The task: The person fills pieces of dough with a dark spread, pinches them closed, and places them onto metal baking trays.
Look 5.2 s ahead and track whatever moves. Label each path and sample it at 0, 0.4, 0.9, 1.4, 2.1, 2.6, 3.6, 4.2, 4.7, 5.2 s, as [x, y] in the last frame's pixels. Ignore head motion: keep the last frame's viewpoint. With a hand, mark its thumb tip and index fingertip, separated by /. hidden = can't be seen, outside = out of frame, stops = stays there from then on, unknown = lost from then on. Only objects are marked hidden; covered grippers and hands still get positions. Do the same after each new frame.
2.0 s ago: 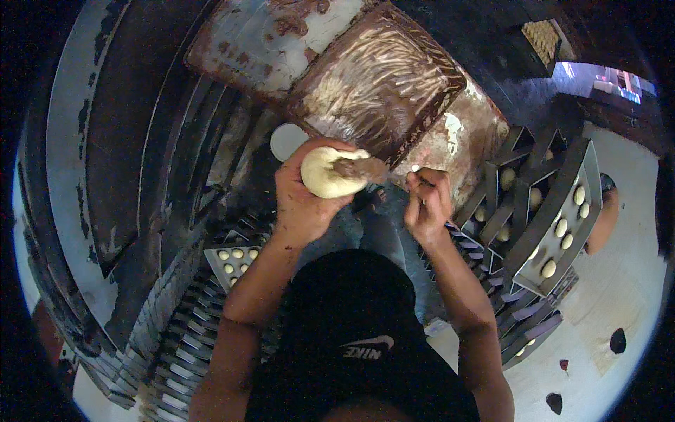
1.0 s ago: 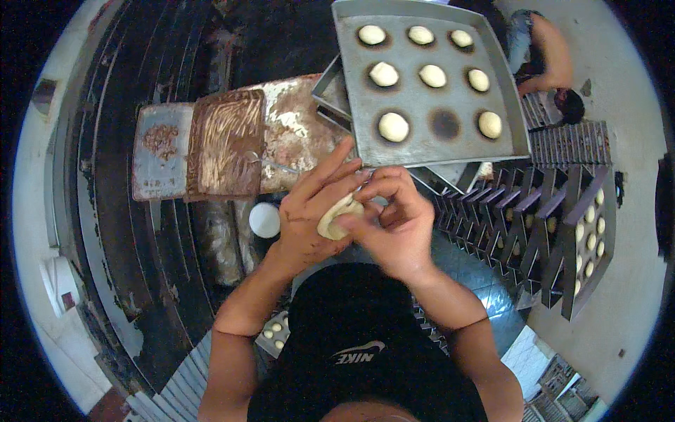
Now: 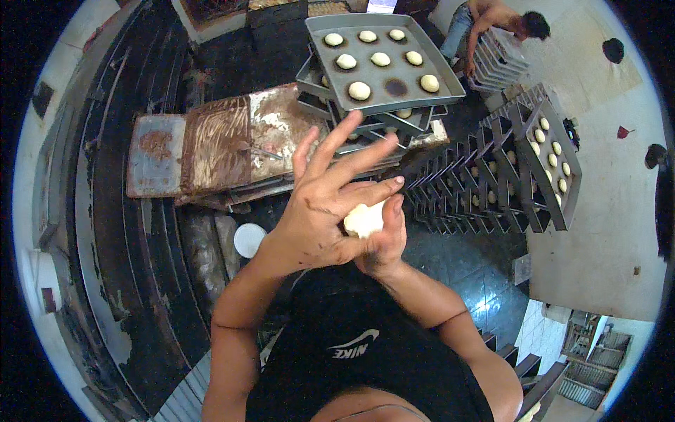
pale dough ball: [364, 219] [505, 189] [510, 168] [424, 97] [394, 85] stops
pale dough ball: [429, 83] [429, 83] [429, 83] [429, 83] [427, 85] [428, 141] [245, 212] [255, 201] [192, 183] [218, 189]
metal spoon: [265, 153] [265, 153] [265, 153] [265, 153] [265, 153] [265, 153] [240, 150] [247, 167] [200, 168] [265, 149]
left hand: [383, 231]/[391, 187] [490, 212]/[496, 168] [520, 171]/[507, 131] [401, 100]/[381, 79] [385, 93]/[377, 82] [423, 134]/[412, 136] [253, 208]/[244, 199] [260, 200]/[250, 192] [203, 170]/[191, 165] [225, 177]/[210, 164]
right hand: [391, 200]/[348, 181] [517, 189]/[508, 170] [516, 163]/[504, 156] [416, 90]/[408, 89] [422, 83]/[427, 78] [432, 122]/[423, 136] [253, 143]/[246, 142] [250, 162]/[249, 163] [210, 157]/[203, 156] [236, 164]/[235, 159]

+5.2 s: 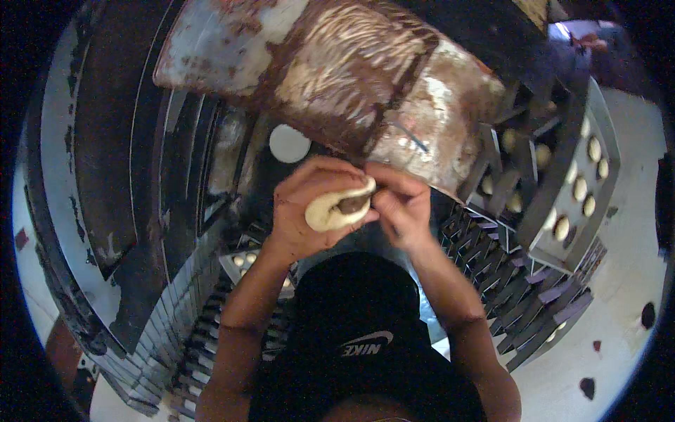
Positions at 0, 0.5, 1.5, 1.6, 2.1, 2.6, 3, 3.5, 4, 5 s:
pale dough ball: [564, 231] [564, 231] [564, 231] [564, 231] [564, 231] [564, 231] [564, 231] [564, 231] [564, 231] [587, 256]
pale dough ball: [340, 206] [497, 306] [434, 402] [431, 402] [485, 415] [520, 382] [540, 338] [565, 291] [583, 238] [578, 295]
metal baking tray with dough balls: [578, 181] [578, 181] [578, 181] [578, 181] [578, 181] [578, 181] [578, 181] [578, 181] [578, 181] [606, 233]
left hand: [367, 214]/[361, 181] [496, 301]/[527, 282] [446, 403]/[447, 392] [442, 406]/[447, 394] outside/[524, 409] [514, 386]/[538, 377] [562, 334]/[563, 313] [553, 274]/[563, 258] [555, 283]/[564, 269] [601, 198]/[595, 165]
right hand: [387, 179]/[388, 162] [500, 314]/[515, 311] [443, 405]/[457, 396] [438, 407]/[455, 385] [492, 413]/[506, 404] [524, 379]/[528, 373] [547, 341]/[552, 327] [575, 241]/[582, 227] [584, 237]/[599, 209] [556, 332]/[563, 312]

